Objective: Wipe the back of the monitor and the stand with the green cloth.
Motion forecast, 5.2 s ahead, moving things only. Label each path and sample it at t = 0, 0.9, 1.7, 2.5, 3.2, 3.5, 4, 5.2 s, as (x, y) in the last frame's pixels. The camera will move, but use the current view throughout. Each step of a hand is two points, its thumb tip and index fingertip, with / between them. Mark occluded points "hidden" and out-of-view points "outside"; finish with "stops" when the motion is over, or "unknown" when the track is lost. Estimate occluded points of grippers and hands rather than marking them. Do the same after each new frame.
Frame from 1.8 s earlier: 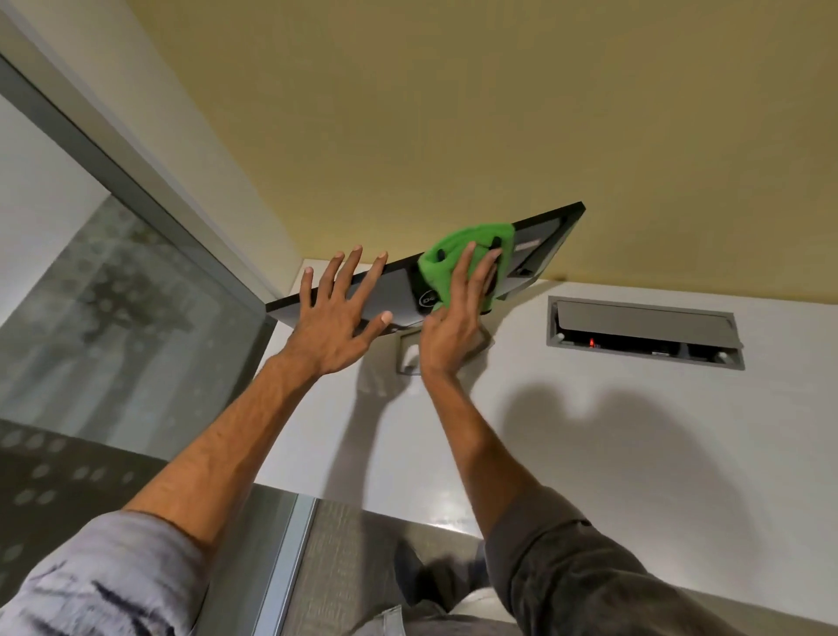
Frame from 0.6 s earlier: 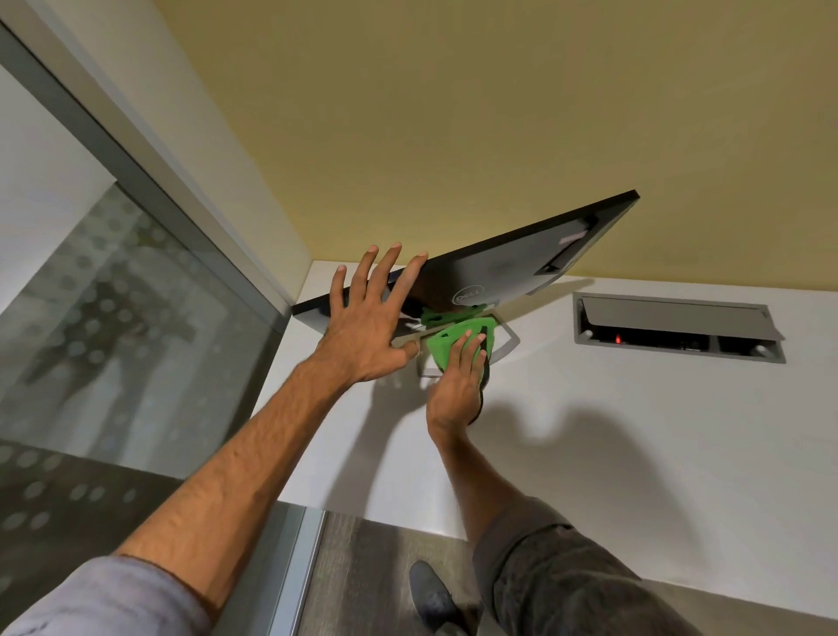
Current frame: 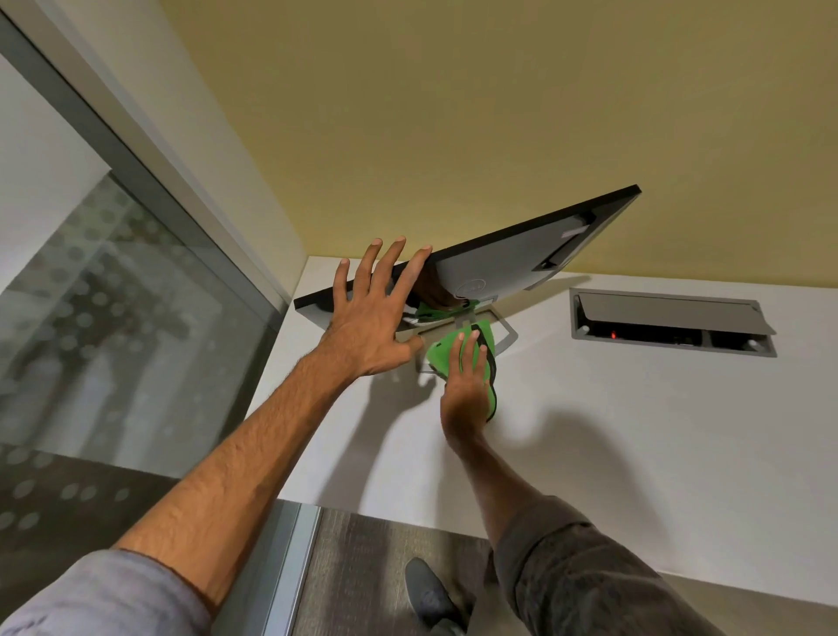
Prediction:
green cleaning cloth: (465, 363) (488, 379) (516, 347) (513, 353) (432, 371) (423, 354) (437, 390) (402, 357)
Dell monitor with stand: (466, 270) (460, 273) (460, 274) (460, 273) (446, 274) (447, 276) (428, 276) (429, 276)
left hand: (427, 334)/(421, 247) (418, 336)/(417, 244) (418, 331)/(416, 243) (416, 331)/(413, 248) (343, 305)/(349, 254) (330, 324)/(329, 271) (333, 323)/(325, 270) (339, 328)/(328, 272)
right hand: (457, 375)/(475, 337) (501, 391)/(510, 354) (517, 373)/(507, 339) (508, 378)/(498, 341) (452, 413)/(434, 368) (423, 398)/(424, 366) (448, 411)/(428, 381) (422, 391)/(418, 345)

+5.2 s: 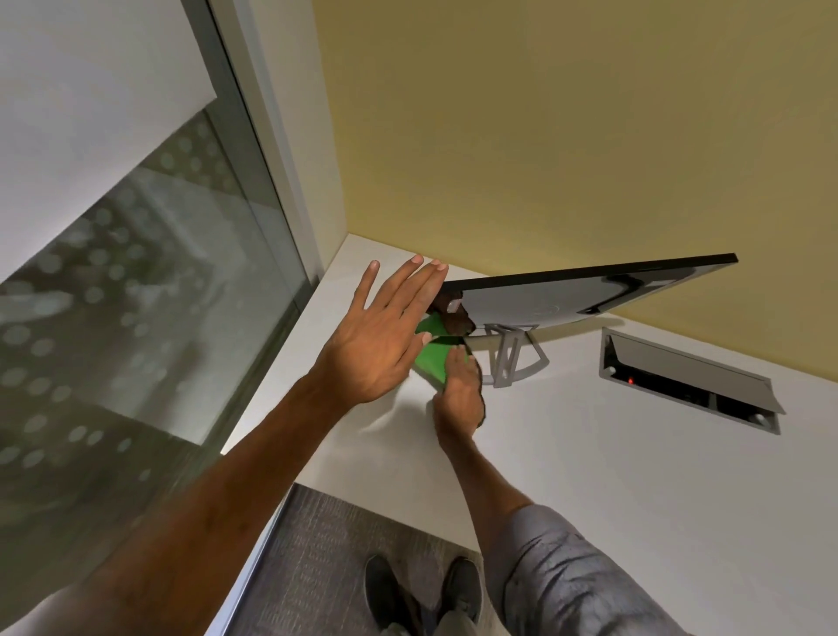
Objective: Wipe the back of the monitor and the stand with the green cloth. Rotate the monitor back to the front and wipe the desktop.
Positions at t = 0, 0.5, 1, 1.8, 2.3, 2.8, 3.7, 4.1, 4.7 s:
green cleaning cloth: (445, 362) (450, 377) (485, 402) (525, 432) (550, 477) (586, 542) stops
Dell monitor with stand: (540, 298) (537, 293) (532, 294) (535, 300) (549, 305) (557, 308) (554, 305) (559, 314) (550, 328)
left hand: (428, 327)/(432, 267) (375, 323)/(432, 261) (378, 322)/(434, 255) (420, 333)/(432, 260) (433, 351)/(431, 265) (465, 336)/(438, 257) (461, 343)/(448, 271) (475, 373)/(457, 292) (519, 437)/(493, 361)
right hand: (451, 398)/(458, 352) (447, 392)/(439, 355) (484, 427)/(471, 382) (529, 461)/(503, 415) unknown

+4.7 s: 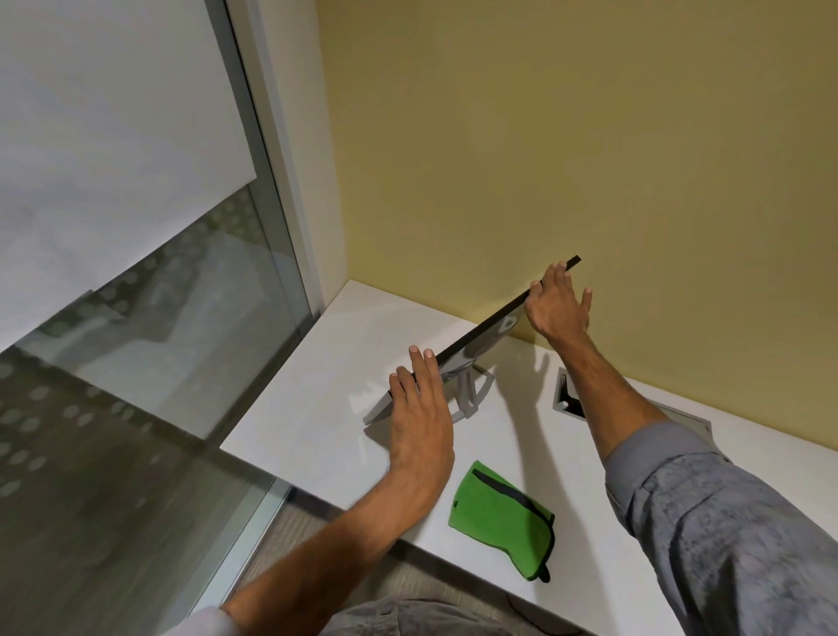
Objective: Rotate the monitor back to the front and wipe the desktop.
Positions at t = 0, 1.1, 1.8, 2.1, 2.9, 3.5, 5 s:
Dell monitor with stand: (478, 344) (474, 351) (468, 359) (467, 358) (468, 370) (481, 367) (482, 348)
left hand: (446, 421)/(419, 354) (500, 430)/(469, 376) (475, 308)/(525, 288) (469, 311)/(521, 289) (469, 317)/(513, 285) (464, 315)/(496, 274) (429, 299)/(459, 253)
right hand: (539, 286)/(556, 271) (527, 275)/(540, 260) (482, 358)/(501, 330) (486, 358)/(500, 328) (503, 362)/(505, 327) (535, 361)/(516, 321) (528, 350)/(563, 324)

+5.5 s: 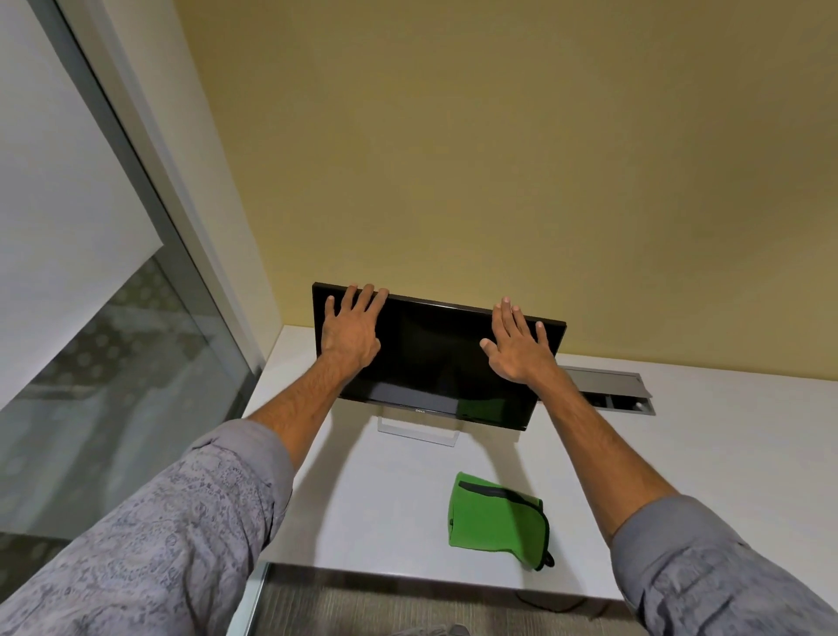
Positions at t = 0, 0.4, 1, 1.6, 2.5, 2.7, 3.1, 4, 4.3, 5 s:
green cleaning cloth: (499, 519) (499, 519) (499, 519) (499, 519) (504, 508) (502, 505) (507, 500) (645, 427) (636, 433) (626, 430)
left hand: (370, 339)/(379, 286) (365, 343)/(374, 289) (365, 350)/(373, 293) (383, 362)/(374, 318) (473, 545)/(473, 494) (465, 540)/(473, 490) (468, 528)/(478, 491) (584, 423)/(615, 402) (596, 432)/(600, 403) (619, 443)/(610, 421)
right hand: (486, 339)/(501, 308) (486, 323)/(498, 297) (486, 322)/(495, 291) (493, 349)/(494, 308) (515, 566)/(500, 511) (525, 563)/(500, 507) (532, 540)/(506, 492) (637, 478)/(640, 438) (616, 458)/(616, 440) (624, 456)/(628, 437)

